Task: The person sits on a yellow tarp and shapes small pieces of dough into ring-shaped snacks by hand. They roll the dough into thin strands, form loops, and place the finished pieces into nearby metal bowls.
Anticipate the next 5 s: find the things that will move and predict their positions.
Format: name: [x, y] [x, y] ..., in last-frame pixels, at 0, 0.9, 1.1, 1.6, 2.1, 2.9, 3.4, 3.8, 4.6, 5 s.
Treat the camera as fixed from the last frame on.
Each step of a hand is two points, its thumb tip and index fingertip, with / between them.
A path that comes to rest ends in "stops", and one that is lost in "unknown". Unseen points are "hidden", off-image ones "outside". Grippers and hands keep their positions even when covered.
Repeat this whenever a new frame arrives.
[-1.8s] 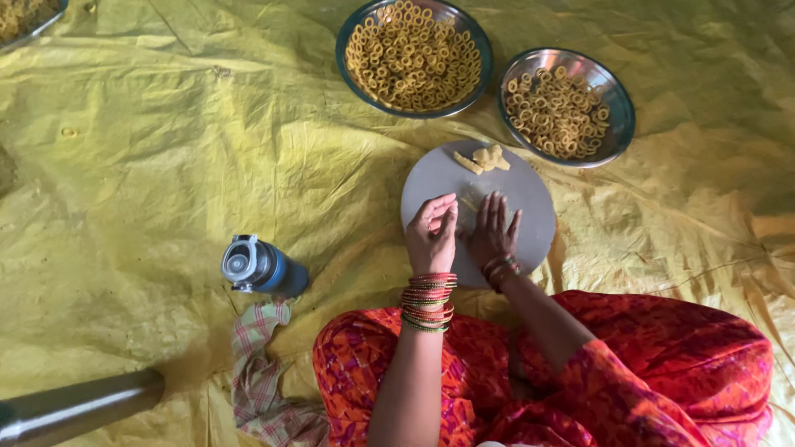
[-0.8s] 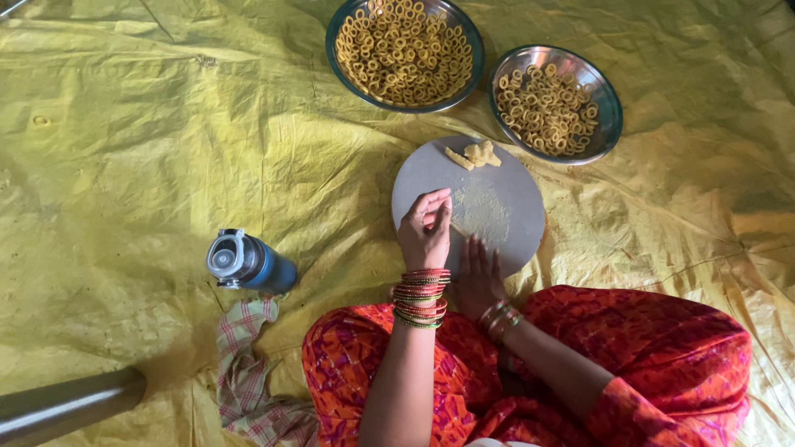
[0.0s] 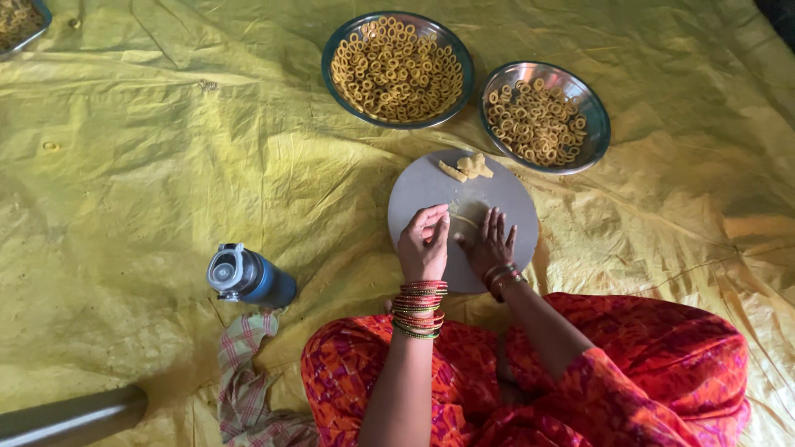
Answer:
thin dough strand: [467, 221] [459, 207] [458, 204] [461, 202] hidden hidden [454, 213] stops
left hand: [446, 216]/[443, 206] [442, 211]/[438, 201] [442, 211]/[439, 203] [441, 210]/[439, 201] [436, 209]/[435, 197] [431, 209]/[430, 197] [434, 209]/[433, 200] stops
right hand: [457, 238]/[490, 211] [442, 263]/[457, 224] [452, 226]/[476, 194] [454, 230]/[479, 195] [443, 259]/[453, 220] [439, 229]/[457, 194] [445, 226]/[474, 194] [446, 253]/[458, 218] [449, 232]/[480, 204] [450, 232]/[481, 204]

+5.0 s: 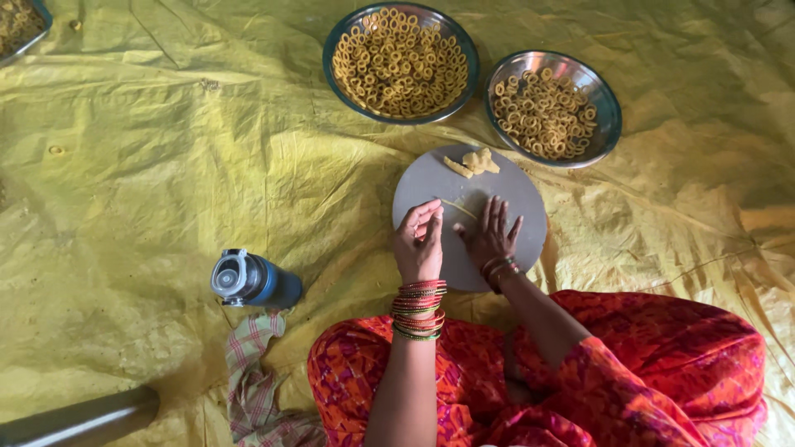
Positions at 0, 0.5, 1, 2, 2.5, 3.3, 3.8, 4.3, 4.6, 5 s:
thin dough strand: [462, 209] [456, 242] [454, 248] [442, 235] [443, 239] [457, 234] [450, 233] [445, 227] stops
left hand: [438, 211]/[437, 203] [439, 211]/[437, 203] [440, 211]/[439, 202] [423, 207]/[422, 201] [426, 229]/[426, 216] [448, 248]/[449, 240] [442, 248]/[443, 240] [438, 228]/[431, 220] [434, 226]/[429, 221] [437, 232]/[430, 223]
right hand: [457, 229]/[489, 200] [449, 293]/[469, 251] [446, 301]/[464, 260] [456, 247]/[458, 232] [450, 249]/[451, 239] [471, 223]/[463, 223] [472, 220]/[464, 217] [458, 236]/[454, 226] [451, 244]/[447, 233] [454, 237]/[453, 227]

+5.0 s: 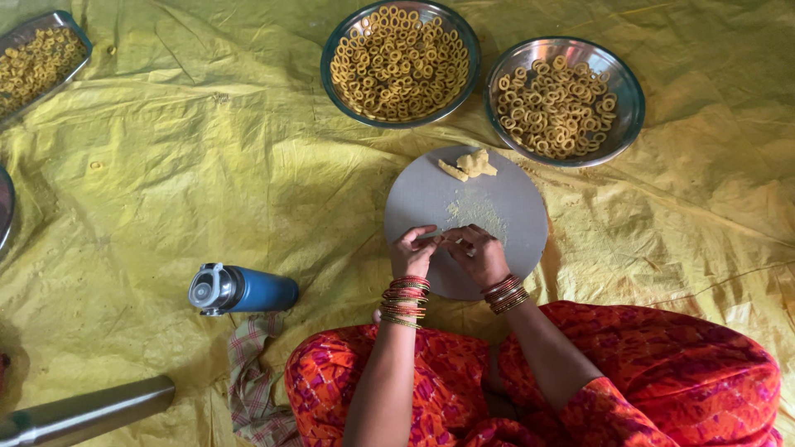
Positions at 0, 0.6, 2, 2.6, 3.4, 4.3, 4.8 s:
thin dough strand: [440, 238] [445, 237] [453, 240] [456, 241] [455, 238] [452, 234] [438, 244]
right hand: [448, 246]/[447, 235] [461, 236]/[456, 228] [482, 221]/[463, 223] [462, 249]/[465, 237] [464, 242]/[459, 240] [471, 241]/[465, 231] [447, 251]/[442, 243]

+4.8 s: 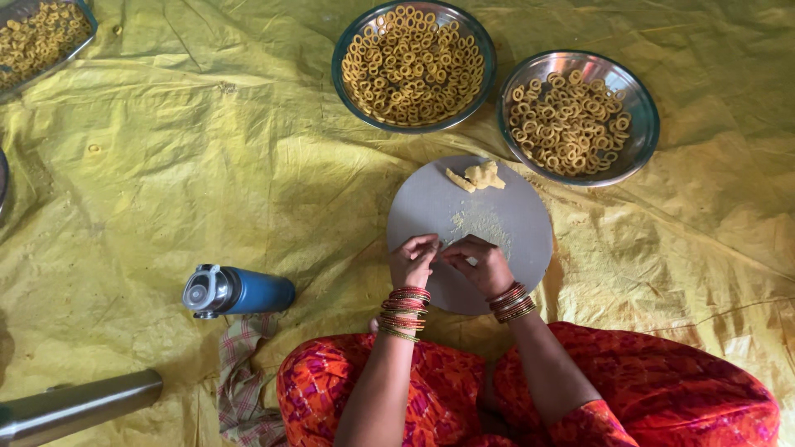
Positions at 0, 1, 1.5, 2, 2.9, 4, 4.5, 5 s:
thin dough strand: [440, 252] [449, 249] [451, 250] [460, 249] hidden hidden hidden hidden
elongated dough piece: [460, 180] [460, 180] [460, 180] [460, 180] [460, 180] hidden [469, 257] [475, 239]
left hand: [435, 241]/[435, 237] [450, 250]/[448, 245] [452, 249]/[451, 241] [456, 252]/[453, 243] [444, 241]/[445, 236] [411, 230]/[412, 220] [413, 229]/[415, 219] [420, 230]/[422, 222]
right hand: [449, 260]/[445, 251] [459, 252]/[458, 242] [475, 237]/[473, 223] [466, 247]/[454, 238] [570, 138]/[584, 111] [466, 254]/[470, 216] [436, 294]/[443, 259] [461, 263]/[480, 226]

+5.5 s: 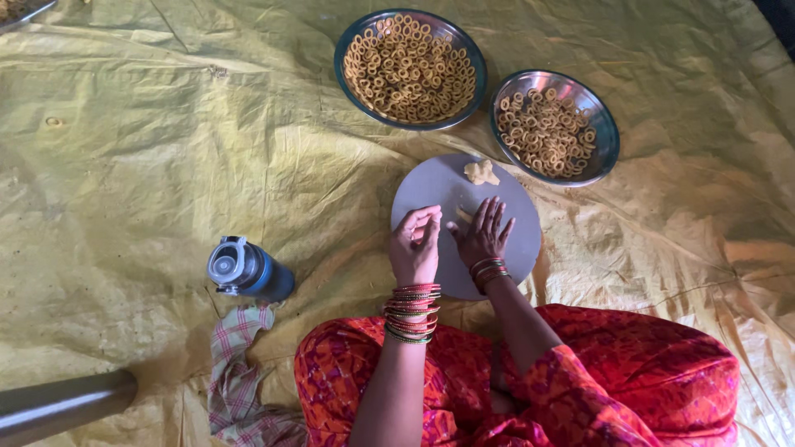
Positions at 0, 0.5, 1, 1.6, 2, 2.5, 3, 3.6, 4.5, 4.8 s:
elongated dough piece: [466, 216] [467, 216] [458, 248] [468, 243] [474, 240] [474, 235] [481, 222] [483, 225] [468, 228] [463, 229]
right hand: [451, 226]/[488, 202] [452, 230]/[489, 202] [459, 264]/[467, 241] [449, 254]/[465, 214] [454, 275]/[463, 239] [450, 269]/[463, 229] [444, 220]/[458, 190] [445, 218]/[464, 185] [441, 276]/[454, 239] [452, 235]/[475, 200]

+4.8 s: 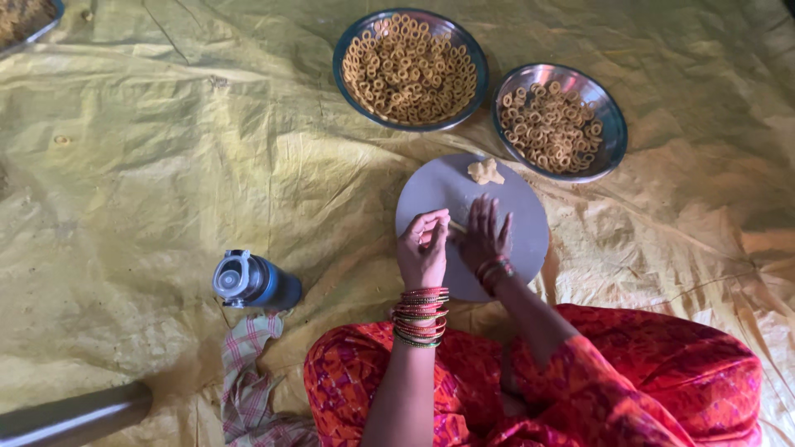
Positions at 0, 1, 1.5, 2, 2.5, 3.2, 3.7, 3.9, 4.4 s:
elongated dough piece: [465, 231] [472, 231] [473, 225] [467, 212] [481, 244] [473, 252] [470, 253] [459, 252] [471, 259]
left hand: [444, 219]/[444, 212] [442, 218]/[443, 211] [444, 217]/[444, 210] [443, 218]/[443, 214] [448, 219]/[442, 211] [410, 219]/[408, 207] [429, 220]/[410, 209] [431, 215]/[422, 208] [461, 259]/[466, 257]
right hand: [454, 238]/[476, 202] [460, 267]/[497, 233] [461, 255]/[498, 217] [460, 229]/[492, 196] [456, 280]/[471, 235] [440, 278]/[449, 238] [427, 289]/[440, 245] [461, 269]/[469, 237] [473, 265]/[474, 255]

